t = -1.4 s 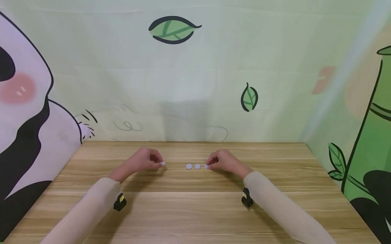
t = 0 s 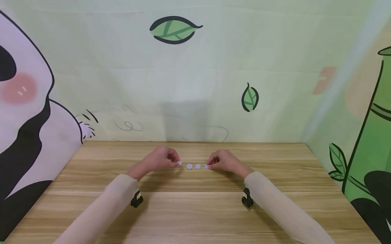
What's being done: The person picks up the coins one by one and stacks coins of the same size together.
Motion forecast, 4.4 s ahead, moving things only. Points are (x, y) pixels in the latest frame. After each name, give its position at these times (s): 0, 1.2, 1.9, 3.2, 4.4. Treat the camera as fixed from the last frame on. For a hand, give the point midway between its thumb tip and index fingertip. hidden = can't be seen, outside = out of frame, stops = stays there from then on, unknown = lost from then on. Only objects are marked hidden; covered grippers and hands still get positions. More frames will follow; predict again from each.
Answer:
small silver coin: (180, 163) (190, 162) (198, 163) (205, 163) (206, 165)
left hand: (178, 161) (188, 161) (194, 161) (201, 161) (202, 163)

